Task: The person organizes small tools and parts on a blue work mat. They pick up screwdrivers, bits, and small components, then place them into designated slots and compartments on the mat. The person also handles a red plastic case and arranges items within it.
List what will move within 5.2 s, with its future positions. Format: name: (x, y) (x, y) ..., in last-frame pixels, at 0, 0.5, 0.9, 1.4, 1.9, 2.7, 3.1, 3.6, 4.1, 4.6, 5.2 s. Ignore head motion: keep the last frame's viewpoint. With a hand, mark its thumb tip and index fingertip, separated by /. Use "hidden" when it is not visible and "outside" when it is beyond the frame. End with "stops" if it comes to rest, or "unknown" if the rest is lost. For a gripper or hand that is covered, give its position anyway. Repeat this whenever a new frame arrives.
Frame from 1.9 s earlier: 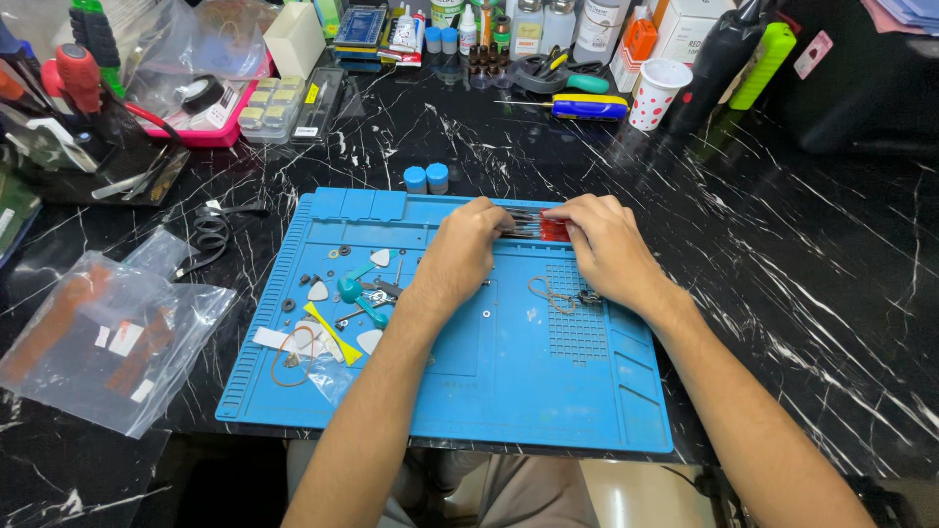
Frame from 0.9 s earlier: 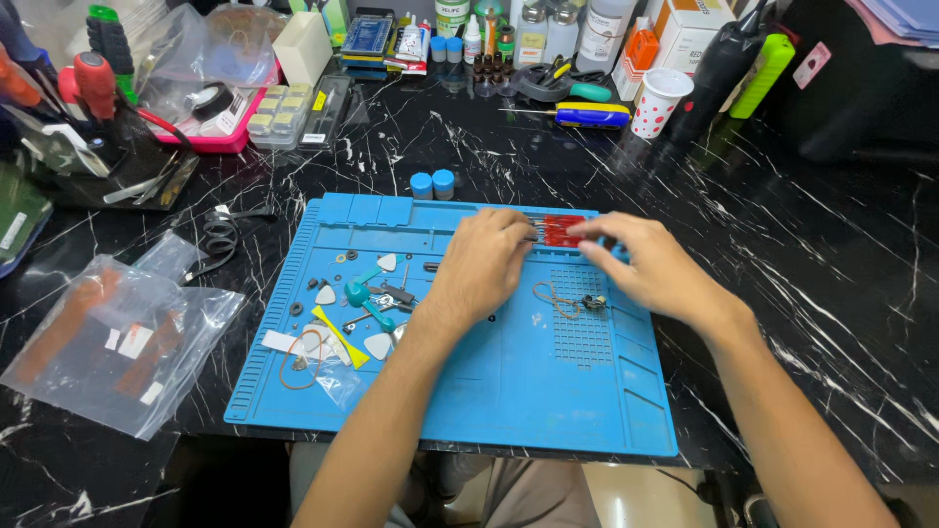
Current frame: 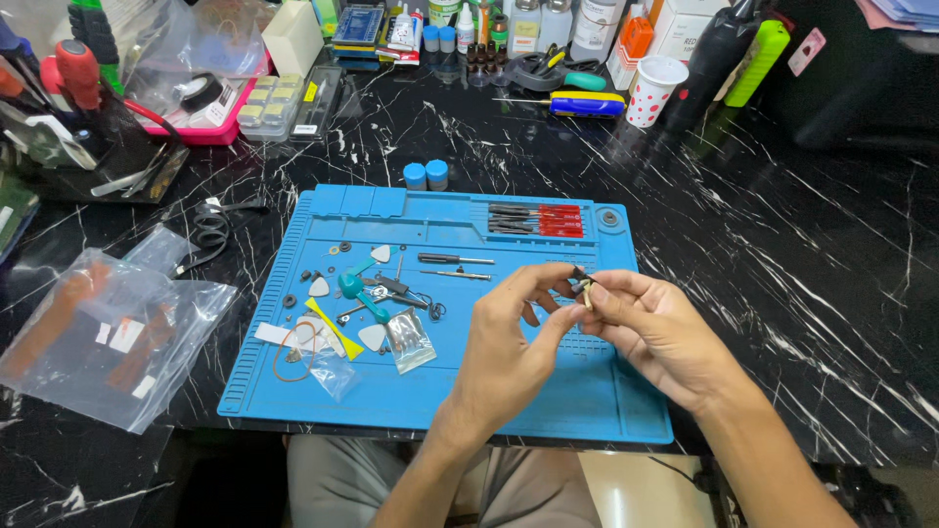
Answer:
small black flex part with yellow tab: (582, 287) (564, 298) (584, 282) (684, 285) (685, 282) stops
teal plastic tool: (361, 295) (361, 295) (361, 295) (361, 295) (361, 295) (361, 295) (361, 295) (361, 295) (361, 295) (372, 303) (406, 300)
twisted brown rubber band: (550, 293) (550, 293) (550, 293) (550, 293) (550, 293) (553, 265) (554, 267) (562, 327) stops
left hand: (581, 306)/(577, 269) (553, 299)/(558, 292) (531, 293)/(536, 282) (531, 328)/(537, 317) (525, 328)/(547, 308) (536, 324)/(542, 319) (527, 336)/(545, 313) (471, 314)/(475, 296) (319, 288)/(307, 262) (286, 302)/(295, 278) (361, 334)/(349, 329)
right hand: (592, 291)/(584, 282) (573, 310)/(576, 296) (591, 290)/(587, 277) (687, 286)/(686, 272) (631, 294)/(625, 278) (563, 271)/(563, 270) (560, 277)/(560, 277) (550, 311)/(548, 297) (416, 283)/(406, 272) (334, 282)/(333, 274) (381, 308)/(375, 297)

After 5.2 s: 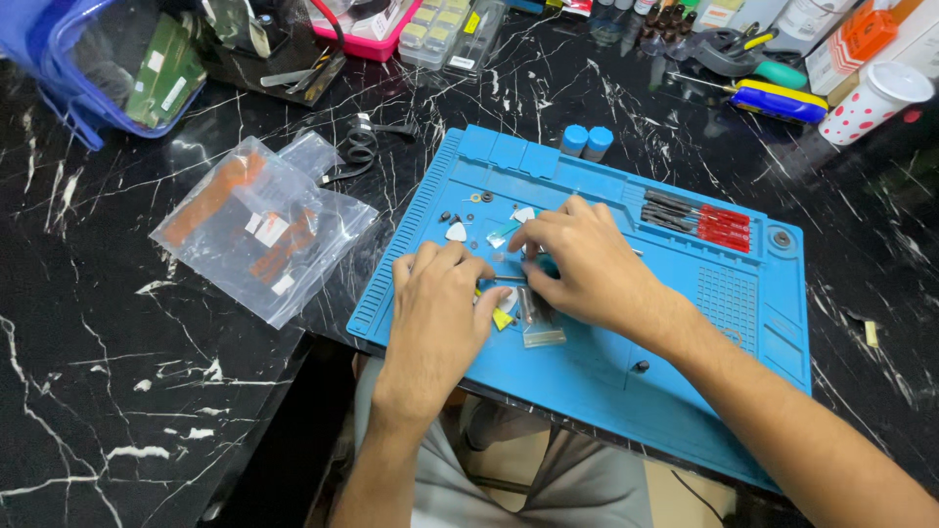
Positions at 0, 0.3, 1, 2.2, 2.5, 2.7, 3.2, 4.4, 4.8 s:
teal plastic tool: (540, 267) (554, 266) (588, 262) stops
left hand: (506, 292)/(490, 283) (508, 277)/(489, 282) (474, 234)/(466, 208) (785, 244)/(787, 232) (789, 237)/(786, 236) (789, 236)/(796, 231) (672, 219)/(691, 191) (642, 317)/(645, 298) (634, 305)/(629, 298)
right hand: (526, 270)/(522, 257) (533, 236)/(527, 224) (496, 201)/(494, 196) (831, 237)/(837, 217) (829, 239)/(832, 223) (831, 233)/(832, 218) (721, 234)/(725, 220) (668, 325)/(667, 315) (681, 350)/(678, 342)

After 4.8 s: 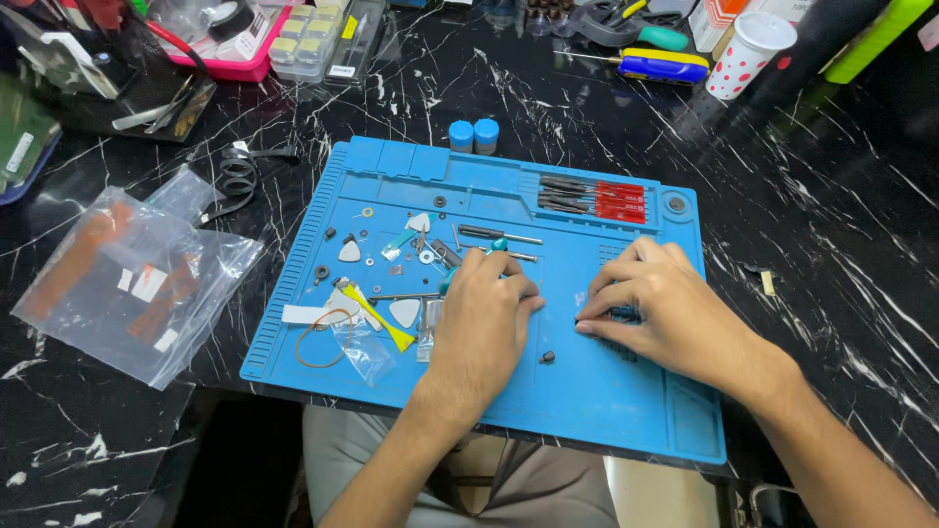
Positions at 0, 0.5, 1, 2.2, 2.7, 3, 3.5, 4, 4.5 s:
small dark washer: (578, 323) (580, 327) (577, 331) (550, 212) (519, 210) stops
small metal washer: (537, 301) (538, 302) (536, 308) (523, 212) (516, 212) (512, 213) hidden hidden hidden
left hand: (536, 296)/(531, 290) (537, 299)/(521, 301) (539, 300)/(521, 308) (513, 208)/(518, 213) (480, 193)/(499, 189) (485, 226)/(505, 195) (485, 228)/(512, 186) (495, 227)/(521, 185) (492, 224)/(520, 189)
right hand: (580, 335)/(579, 327) (591, 337)/(597, 331) (592, 333)/(596, 325) (558, 213)/(558, 213) (533, 210)/(533, 209) (550, 200)/(535, 200) (560, 199)/(535, 203) stops

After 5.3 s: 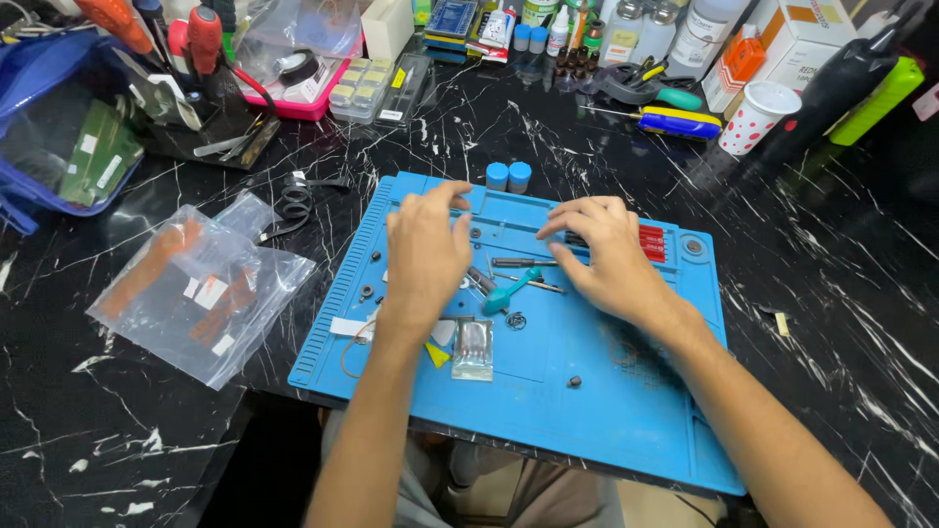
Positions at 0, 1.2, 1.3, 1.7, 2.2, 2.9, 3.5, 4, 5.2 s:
slim silver metal screwdriver: (533, 283) (546, 285) (544, 291) (542, 305) (523, 309) (527, 316) (603, 201) (613, 190) hidden
left hand: (461, 218)/(470, 189) (537, 276)/(538, 271) (536, 284)/(534, 285) (530, 304)/(532, 302) (477, 246)/(508, 239) (482, 292)/(505, 273) (623, 224)/(623, 229) (620, 196)/(624, 194) (600, 237)/(602, 239)
right hand: (556, 247)/(541, 240) (562, 289)/(559, 288) (564, 298)/(564, 301) (563, 296)/(562, 292) (558, 289)/(559, 284) (549, 324)/(554, 314) (621, 219)/(622, 242) (641, 220)/(630, 214) (644, 248)/(639, 244)

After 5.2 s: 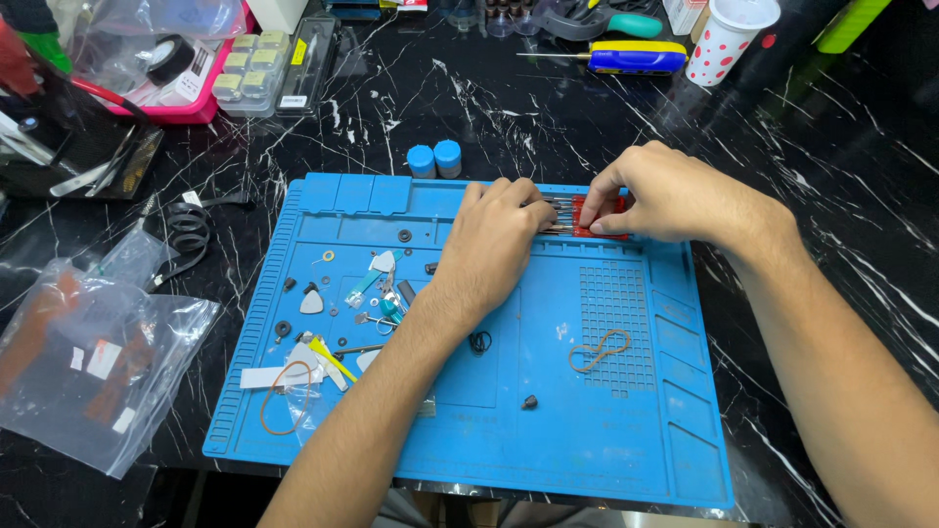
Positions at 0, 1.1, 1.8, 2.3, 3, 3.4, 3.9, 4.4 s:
bunch of red-handled precision screwdrivers: (577, 214) (544, 223) stops
left hand: (542, 220)/(545, 221) (452, 255)/(459, 249) (458, 255)/(465, 249) (456, 252)/(466, 246) (455, 252)/(461, 240) (463, 254)/(467, 246) (443, 242)/(466, 230) (429, 244)/(459, 225)
right hand: (590, 230)/(586, 224) (491, 283)/(492, 278) (488, 289)/(488, 283) (485, 293)/(491, 284) (494, 238)/(497, 235) (498, 215)/(497, 215) (503, 290)/(498, 274) (501, 292)/(504, 282)

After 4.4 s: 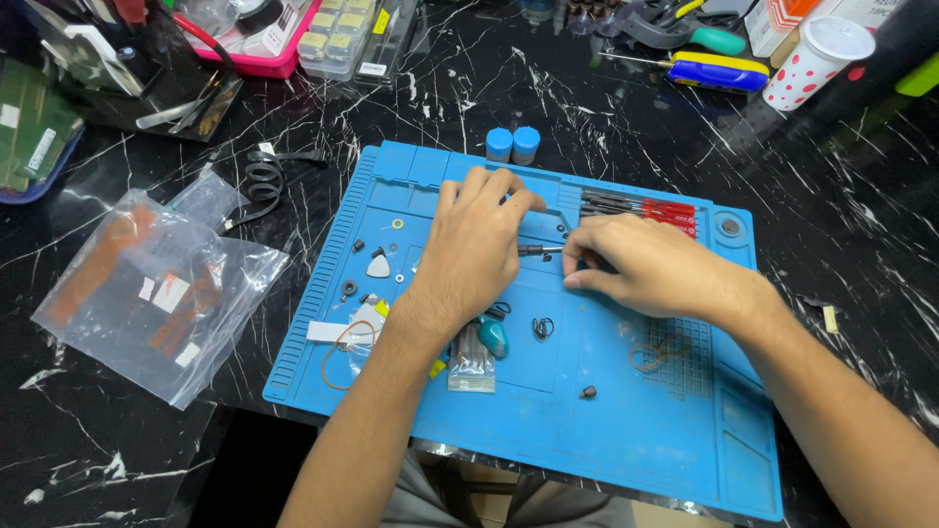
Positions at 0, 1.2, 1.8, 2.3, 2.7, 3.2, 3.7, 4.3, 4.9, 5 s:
tiny black ring: hidden hidden (474, 232) (468, 235) (467, 232) (473, 236) (482, 230) (557, 218) (555, 227) (554, 226)
left hand: (505, 224)/(538, 210) (507, 255)/(549, 237) (408, 252)/(436, 221) (403, 254)/(436, 240) (408, 259)/(444, 243) (409, 261)/(446, 246) (408, 263)/(447, 249) (415, 265)/(450, 250) stops
right hand: (571, 282)/(573, 273) (584, 201)/(582, 194) (533, 276)/(529, 262) (487, 230)/(481, 224) (482, 228)/(482, 224) (486, 234)/(484, 226) (490, 225)/(498, 219) (565, 219)/(570, 224) (557, 224)/(558, 207) (559, 225)/(558, 212)

